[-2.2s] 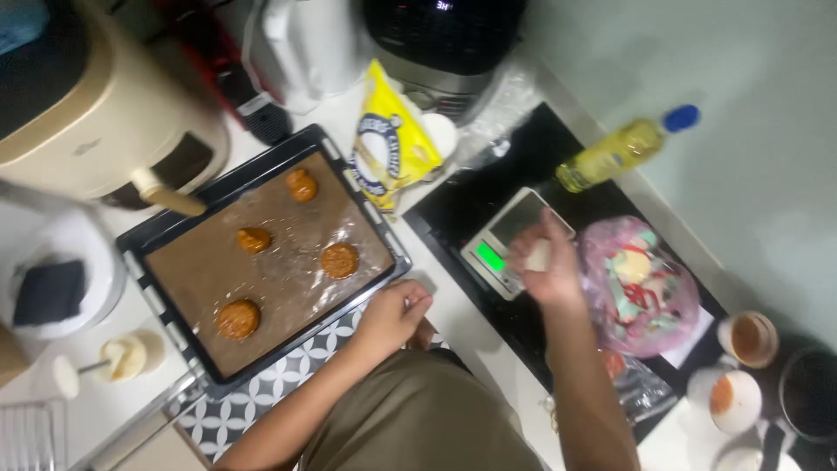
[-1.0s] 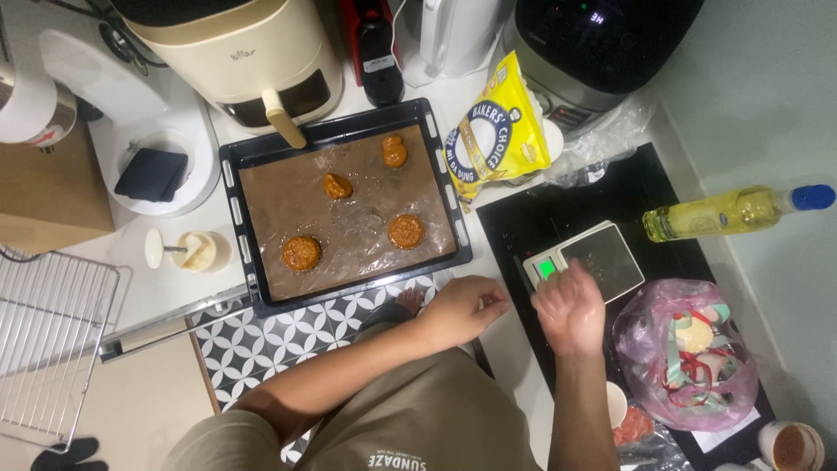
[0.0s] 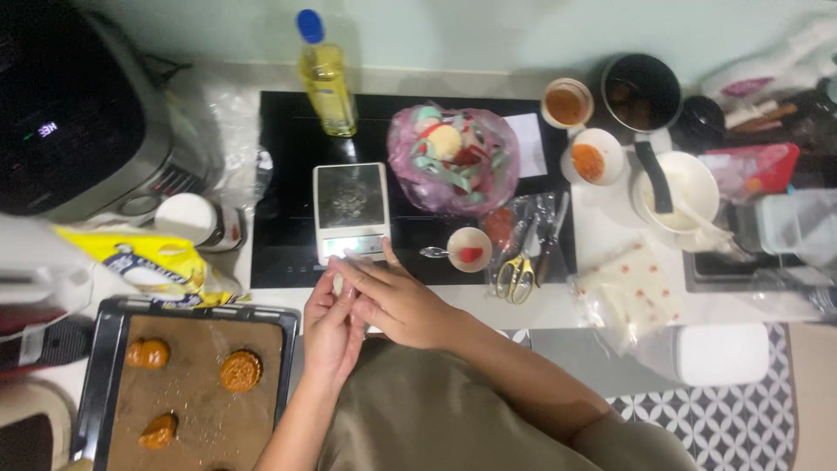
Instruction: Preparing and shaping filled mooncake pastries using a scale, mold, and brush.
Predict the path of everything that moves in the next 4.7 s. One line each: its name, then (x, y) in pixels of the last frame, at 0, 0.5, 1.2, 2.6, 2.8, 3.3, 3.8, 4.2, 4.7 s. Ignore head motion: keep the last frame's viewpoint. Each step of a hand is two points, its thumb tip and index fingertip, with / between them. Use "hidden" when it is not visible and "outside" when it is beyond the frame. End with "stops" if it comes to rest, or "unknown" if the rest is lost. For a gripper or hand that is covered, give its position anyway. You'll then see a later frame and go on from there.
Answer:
white filling paste ball: (339, 283) (380, 283) (373, 271) (371, 341) (355, 360) (330, 368) (349, 333) (353, 321) (345, 324)
orange salted egg yolk: hidden hidden hidden hidden (377, 206) (362, 217) (351, 216) stops
left hand: (346, 283)/(346, 262) (381, 280)/(394, 274) (382, 262)/(393, 260) (378, 333)/(383, 326) (362, 352)/(367, 345) (329, 356)/(339, 351) (340, 329)/(344, 315) (357, 337)/(336, 319) (334, 326)/(331, 312)
right hand: (358, 302)/(335, 266) (528, 250)/(516, 228) (516, 239)/(498, 226) (445, 224)/(438, 217) (370, 215)/(360, 199) (359, 223)/(346, 205) (360, 336)/(345, 323) (362, 311)/(351, 302) (358, 319)/(334, 303)

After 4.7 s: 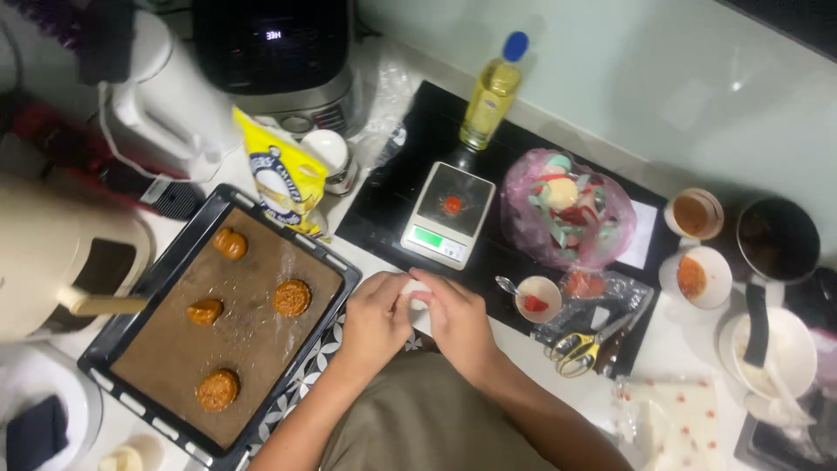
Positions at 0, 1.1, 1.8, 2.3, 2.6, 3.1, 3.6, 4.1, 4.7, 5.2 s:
white filling paste ball: (416, 293) (447, 249) (439, 257) (459, 254) (500, 255) (515, 243) (496, 244) (468, 284) (461, 296) (462, 295)
orange salted egg yolk: (451, 205) (451, 205) (451, 205) (451, 205) (451, 205) (447, 182) (494, 247) (468, 282) (457, 294) (460, 295)
left hand: (405, 290)/(409, 277) (452, 250)/(448, 235) (447, 259)/(446, 255) (455, 253)/(453, 249) (463, 217)/(457, 198) (450, 191)/(449, 174) (500, 283)/(488, 225) (495, 314)/(507, 255) (489, 323)/(495, 261) (485, 341)/(496, 240)
right hand: (428, 295)/(415, 270) (458, 246)/(454, 228) (456, 255)/(452, 236) (464, 254)/(466, 224) (504, 251)/(501, 241) (536, 246)/(524, 228) (500, 253)/(492, 226) (476, 287)/(461, 259) (459, 305)/(447, 272) (462, 309)/(453, 267)

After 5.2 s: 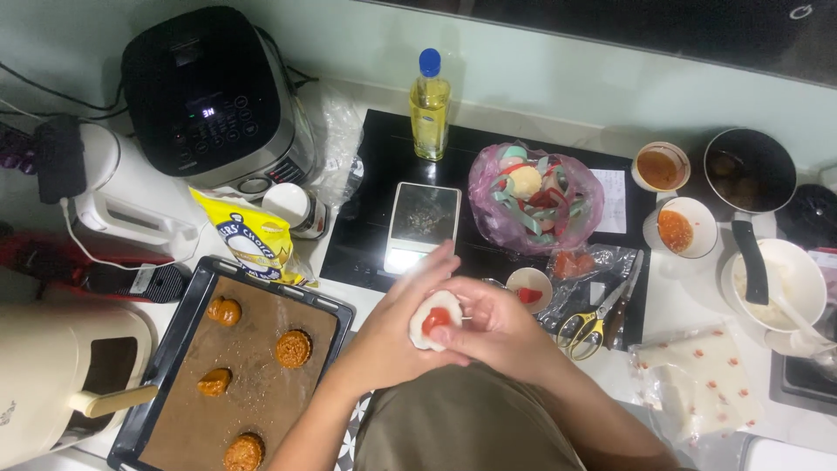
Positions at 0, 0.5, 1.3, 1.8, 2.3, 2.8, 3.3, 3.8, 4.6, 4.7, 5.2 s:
white filling paste ball: (435, 321) (432, 333) (407, 384) outside outside outside outside outside outside outside outside
orange salted egg yolk: (437, 321) (433, 335) (404, 387) outside outside outside outside hidden hidden hidden hidden
left hand: (466, 360)/(453, 262) (467, 334)/(453, 296) (445, 411)/(403, 337) outside outside outside outside outside outside outside outside
right hand: (439, 334)/(424, 295) (431, 341)/(421, 309) (432, 368)/(415, 340) (349, 463)/(330, 443) outside outside outside (153, 436)/(173, 465) (146, 415)/(166, 452) (141, 413)/(157, 455) (135, 441)/outside

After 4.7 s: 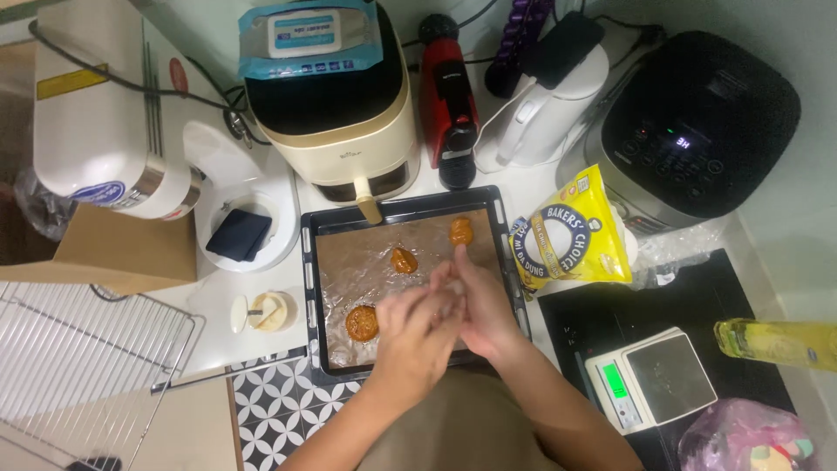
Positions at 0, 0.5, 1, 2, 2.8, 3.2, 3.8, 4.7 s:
white filling paste ball: (458, 328) (451, 326) (454, 321) (440, 327) (347, 346) (334, 311) (362, 246) (362, 246)
brown pastry dough piece: (404, 260) (404, 260) (404, 260) (404, 260) (404, 261) (446, 242) (437, 265) (418, 296)
left hand: (458, 329)/(461, 304) (448, 327)/(447, 307) (470, 352)/(453, 299) (466, 337)/(415, 270) (342, 310)/(343, 339) (346, 308)/(331, 300) (427, 292)/(407, 262) (400, 297)/(397, 292)
right hand: (468, 251)/(441, 283) (458, 266)/(414, 299) (471, 258)/(418, 282) (455, 263)/(400, 277) (396, 279)/(403, 251) (437, 226)/(415, 233) (446, 236)/(405, 231) (411, 299)/(401, 281)

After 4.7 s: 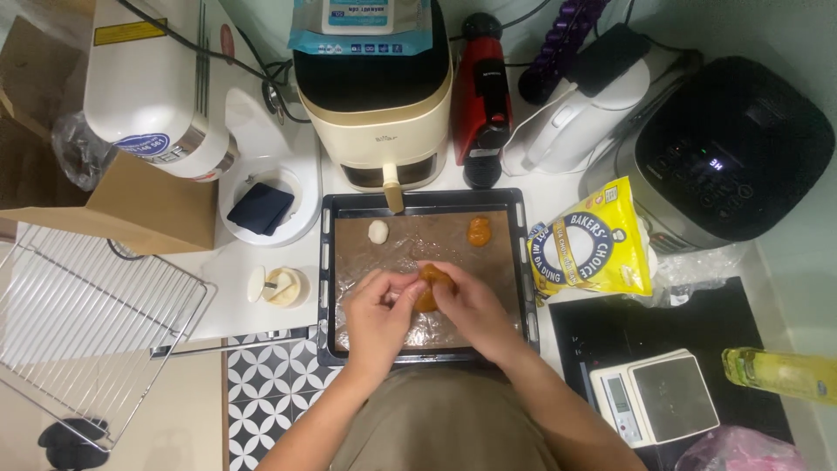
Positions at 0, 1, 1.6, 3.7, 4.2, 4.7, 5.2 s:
white filling paste ball: (378, 232) (378, 232) (378, 232) (427, 323) (441, 314) (452, 312) (457, 335)
brown pastry dough piece: (430, 288) (432, 289) (456, 292) (462, 308) (446, 289) (451, 298) (457, 326)
left hand: (419, 284)/(416, 278) (428, 284)/(427, 286) (451, 291)/(445, 277) (431, 352)/(414, 321) (448, 340)/(434, 294) (430, 318)/(432, 289) (470, 379)/(466, 272)
right hand: (429, 287)/(421, 269) (451, 278)/(434, 265) (454, 292)/(442, 278) (484, 299)/(457, 290) (461, 302)/(442, 278) (451, 328)/(443, 277) (464, 352)/(450, 273)

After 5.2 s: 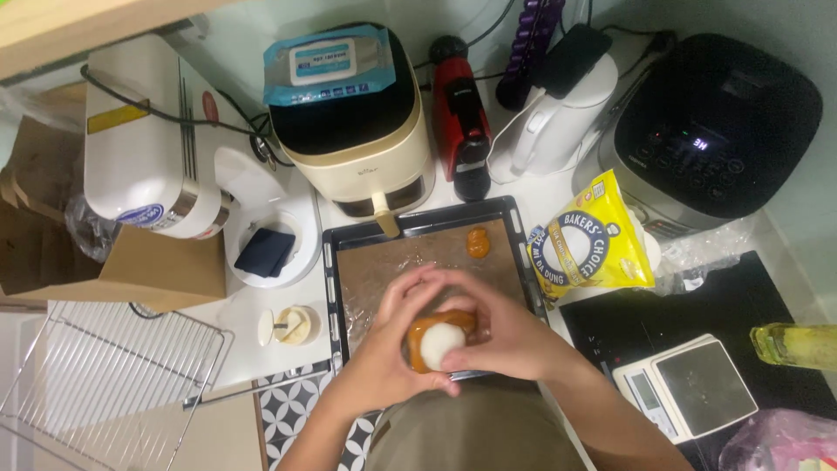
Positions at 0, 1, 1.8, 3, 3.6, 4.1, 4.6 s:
brown pastry dough piece: (438, 336) (434, 340) (437, 350) (435, 349) (436, 351) (431, 353) (447, 345)
left hand: (458, 387)/(437, 282) (470, 364)/(437, 293) (465, 385)/(451, 303) (470, 396)/(439, 280) (466, 365)/(458, 307) (460, 359)/(451, 306) (457, 377)/(453, 310)
right hand: (446, 360)/(427, 285) (439, 352)/(427, 313) (436, 372)/(424, 331) (440, 356)/(424, 321) (430, 367)/(419, 324) (431, 363)/(419, 323) (464, 339)/(443, 295)

